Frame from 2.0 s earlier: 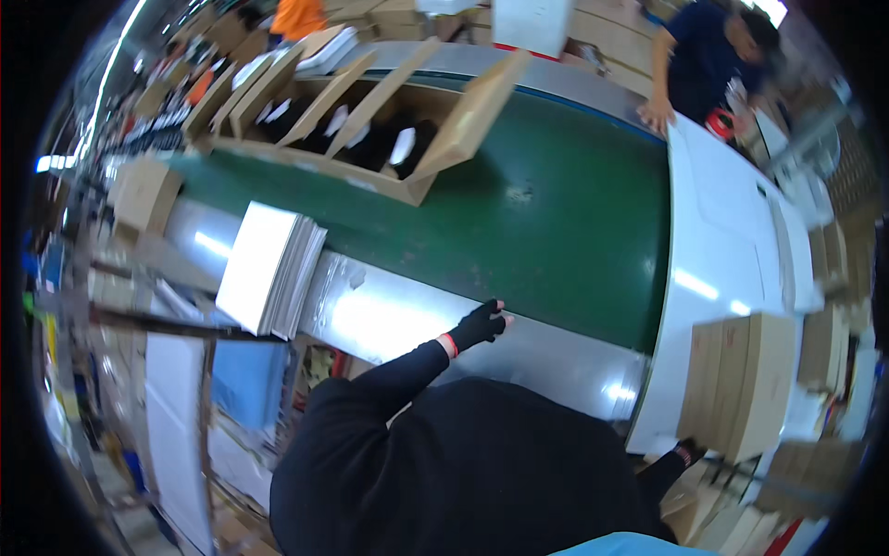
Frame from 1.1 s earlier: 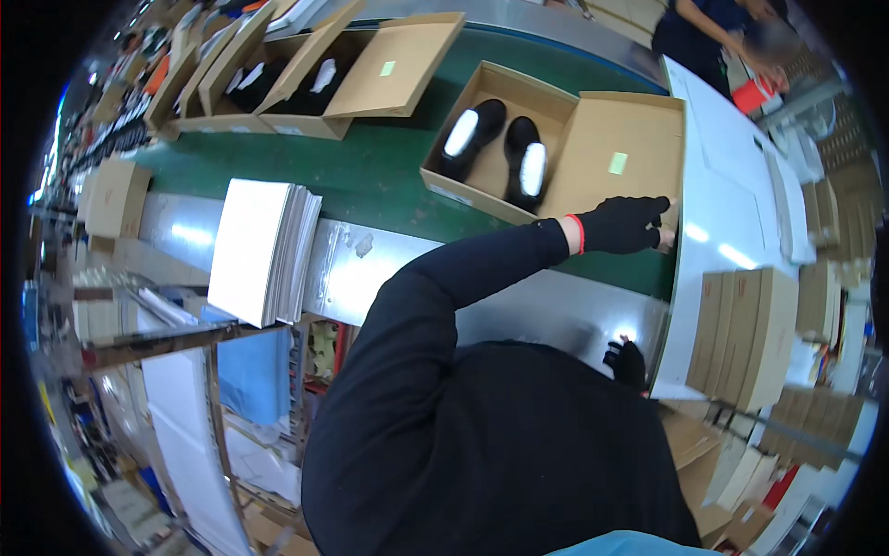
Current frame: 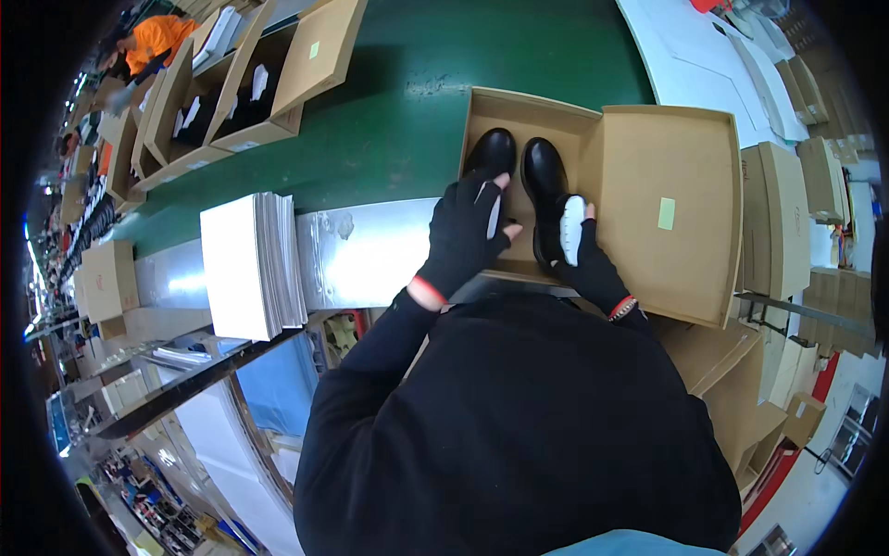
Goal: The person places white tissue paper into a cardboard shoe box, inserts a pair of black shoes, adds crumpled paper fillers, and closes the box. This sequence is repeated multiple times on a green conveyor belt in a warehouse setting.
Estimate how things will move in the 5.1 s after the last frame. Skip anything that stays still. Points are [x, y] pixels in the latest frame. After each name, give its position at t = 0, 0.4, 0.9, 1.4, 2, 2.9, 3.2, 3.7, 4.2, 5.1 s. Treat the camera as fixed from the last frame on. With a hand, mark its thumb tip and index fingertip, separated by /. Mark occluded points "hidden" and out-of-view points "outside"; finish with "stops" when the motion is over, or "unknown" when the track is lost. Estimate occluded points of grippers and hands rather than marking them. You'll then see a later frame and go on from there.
cardboard shoe box: [583, 195] [569, 199] [609, 213] [573, 183] [572, 179] [547, 218] [539, 222] stops
black ankle boot: [488, 174] [482, 168] [487, 143] [315, 231] [323, 233] [328, 243] stops
black ankle boot: [550, 199] [533, 188] [519, 167] [360, 228] [369, 232] [364, 241] stops
white tissue paper sheet: [229, 459] [229, 459] [229, 459] [229, 459] [229, 459] [229, 459] [229, 459] [222, 507] [229, 516] [319, 363]
left hand: [511, 229]/[510, 189] [529, 219]/[514, 173] [453, 173]/[432, 146] [338, 255]/[310, 236] [358, 260]/[329, 249] [398, 382]/[397, 383] [260, 439]/[274, 434] [209, 425]/[211, 423] [236, 464]/[244, 462] [275, 398]/[238, 391]
right hand: [554, 259]/[587, 208] [511, 299]/[513, 253] [538, 275]/[539, 263] [585, 242]/[590, 219] [582, 243]/[578, 213] [514, 296]/[499, 276] [509, 287]/[505, 252] [395, 346]/[382, 320] [276, 425]/[294, 417] [588, 237]/[591, 197]

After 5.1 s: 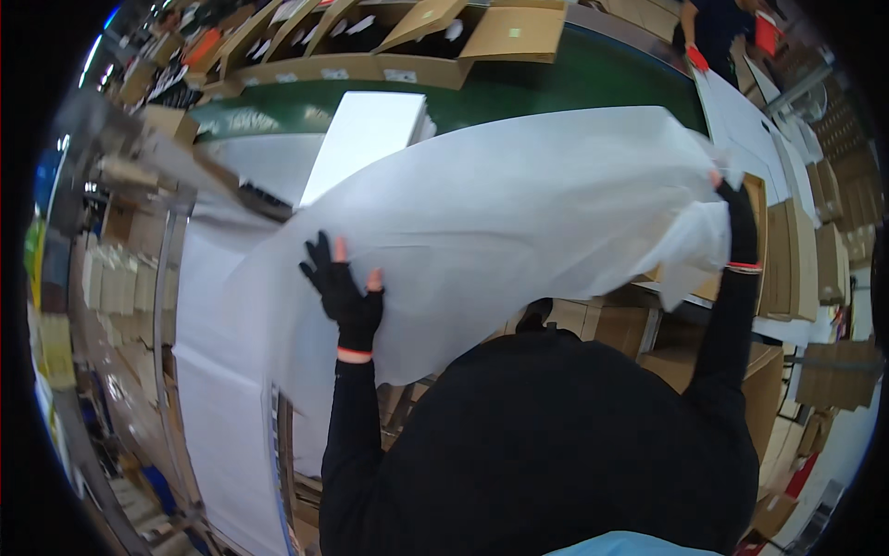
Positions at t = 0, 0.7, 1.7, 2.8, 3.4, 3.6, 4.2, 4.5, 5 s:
black ankle boot: [462, 171] [462, 171] [462, 171] [462, 171] [462, 171] [462, 171] [462, 171] [462, 171] [449, 125]
white tissue paper sheet: [486, 222] [667, 204] [643, 208] [641, 196] [639, 205] [646, 207] [643, 215] [632, 226] [680, 222]
left hand: [377, 267]/[337, 238] [528, 130]/[499, 104] [593, 197]/[582, 164] [589, 209]/[587, 181] [574, 239]/[582, 204] [579, 245]/[588, 208] [578, 241]/[581, 207] [452, 213]/[431, 179] [415, 78]/[411, 83]
right hand: [717, 176]/[710, 166] [798, 250]/[805, 243] [707, 249]/[717, 226] [625, 173]/[625, 169] [615, 166]/[617, 180] [607, 145]/[614, 152] [608, 224]/[608, 173] [614, 260]/[614, 199] [623, 202]/[625, 179]

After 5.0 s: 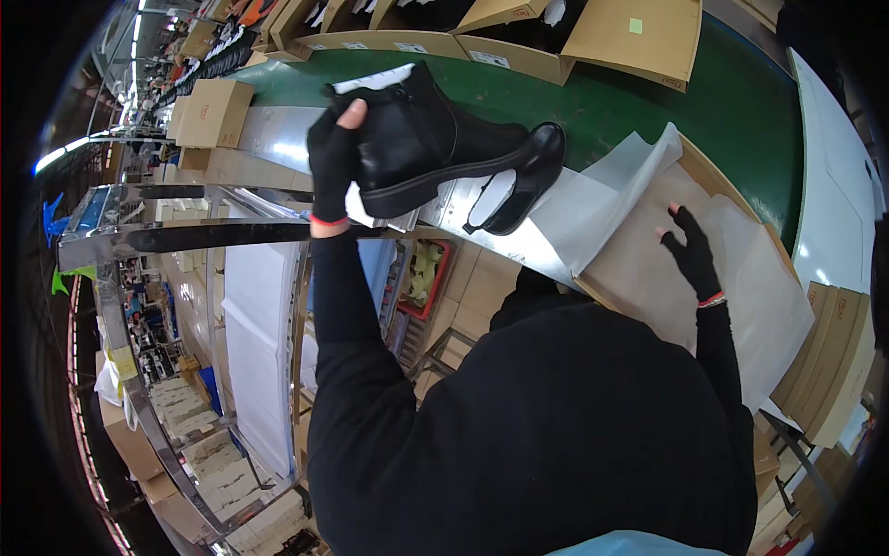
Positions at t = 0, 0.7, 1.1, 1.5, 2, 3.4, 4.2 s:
black ankle boot: [424, 142] [686, 249] [664, 213] [666, 217] hidden hidden hidden
white tissue paper sheet: [674, 250] [674, 250] [674, 250] [692, 291] [711, 274] [727, 304] [727, 304]
white card sheet: [372, 145] [372, 145] [372, 145] [372, 145] [372, 145] [381, 147] [704, 272]
left hand: [362, 106]/[373, 102] [602, 255]/[602, 212] [597, 257]/[610, 223] [578, 210]/[570, 199] [656, 344]/[676, 323] [336, 146]/[331, 153] [660, 234]/[667, 214]
right hand: [657, 235]/[672, 203] [714, 249]/[689, 241] [679, 215]/[661, 207] [704, 255]/[699, 245] [653, 278]/[673, 217] [621, 289]/[642, 229] [723, 377]/[759, 366]

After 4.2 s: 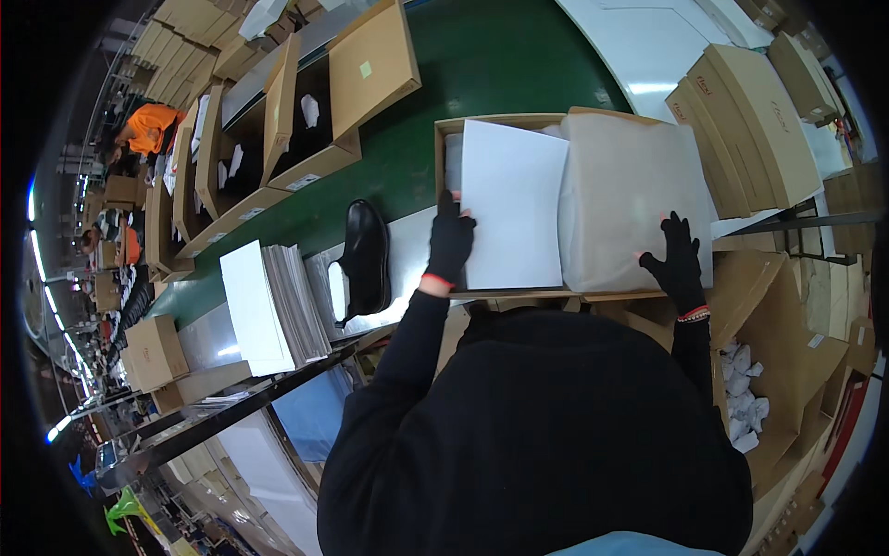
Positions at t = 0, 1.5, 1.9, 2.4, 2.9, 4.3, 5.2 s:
cardboard shoe box: [542, 206] [542, 206] [542, 206] [542, 206] [542, 206] [601, 201] [612, 134]
black ankle boot: [361, 261] [472, 219] [537, 240] hidden hidden hidden hidden
white tissue paper sheet: [625, 202] [635, 208] [598, 179] [523, 212] [538, 210] hidden hidden
white card sheet: [513, 206] [500, 154] [500, 154] [500, 154] hidden hidden hidden
left hand: [465, 212]/[456, 193] [453, 227]/[451, 193] [526, 223]/[523, 201] [443, 263]/[422, 202] [448, 287]/[463, 268] [519, 223]/[508, 209] [459, 177]/[459, 119]
right hand: [639, 255]/[665, 214] [729, 229]/[728, 226] [581, 222]/[567, 201] [527, 262]/[527, 195] [466, 220]/[460, 164] [656, 244]/[680, 230] [708, 254]/[689, 232]

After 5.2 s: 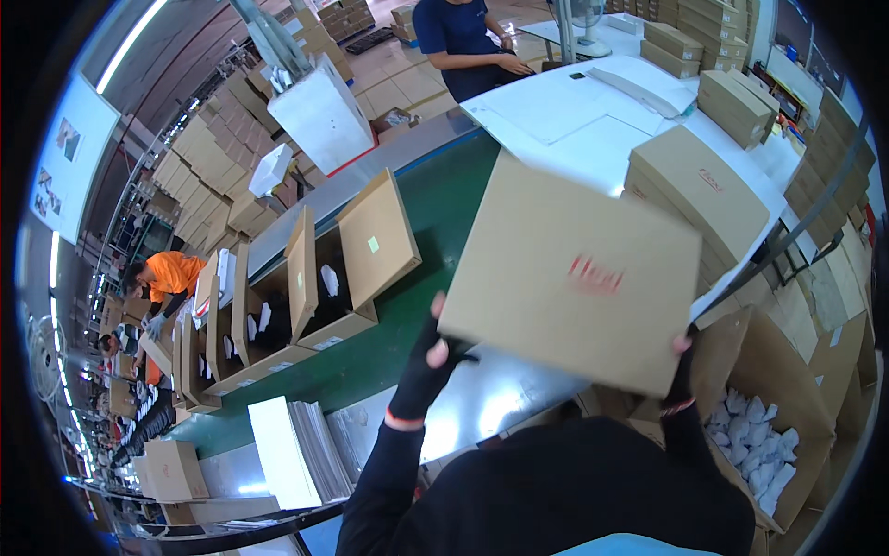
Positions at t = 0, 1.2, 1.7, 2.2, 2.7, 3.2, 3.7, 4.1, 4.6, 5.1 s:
cardboard shoe box: [572, 274] [706, 160] stops
cardboard shoe box: [338, 289] [338, 289] [351, 286] [471, 329] [518, 356] [528, 339] [487, 371] stops
black ankle boot: hidden hidden hidden [422, 352] [452, 351] [433, 351] [330, 428] [340, 447] stops
black ankle boot: hidden hidden hidden [491, 336] [491, 336] [469, 351] [362, 419] [377, 439] stops
left hand: [452, 346]/[449, 297] [429, 356]/[404, 335] [348, 320]/[350, 307] [475, 398]/[479, 388] [496, 377]/[456, 354] [443, 383]/[418, 367] [344, 449]/[319, 434] [307, 534]/[313, 531] outside outside
right hand: [682, 338]/[662, 327] [748, 258]/[770, 254] [618, 338]/[630, 314] [646, 259]/[643, 250] [628, 330]/[640, 307] [635, 327]/[651, 292] [541, 376]/[543, 344] [461, 436]/[454, 426] [488, 416]/[468, 395] [433, 444]/[429, 429]

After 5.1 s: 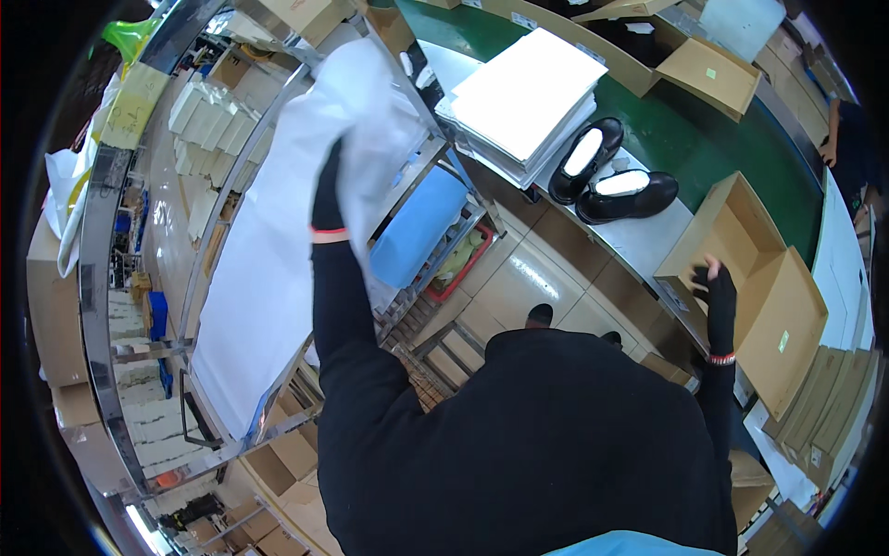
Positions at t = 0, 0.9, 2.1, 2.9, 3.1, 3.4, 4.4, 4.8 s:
white tissue paper sheet: [313, 195] [526, 164] [464, 276] [657, 259] [648, 270] [698, 255] [733, 278] [730, 268]
white tissue paper sheet: [285, 264] [388, 226] outside [316, 252] [308, 244] [324, 245] stops
left hand: [352, 157]/[358, 146] [610, 201]/[608, 209] outside [339, 77]/[366, 61] [341, 70]/[359, 63] [507, 150]/[510, 125] [671, 168]/[679, 156] [674, 144]/[661, 110]
right hand: [710, 273]/[706, 258] [620, 236]/[619, 227] [638, 125]/[643, 107] [795, 375]/[813, 347] [800, 376]/[816, 351] [840, 305]/[854, 281] [796, 399]/[803, 390] [790, 408]/[795, 407]

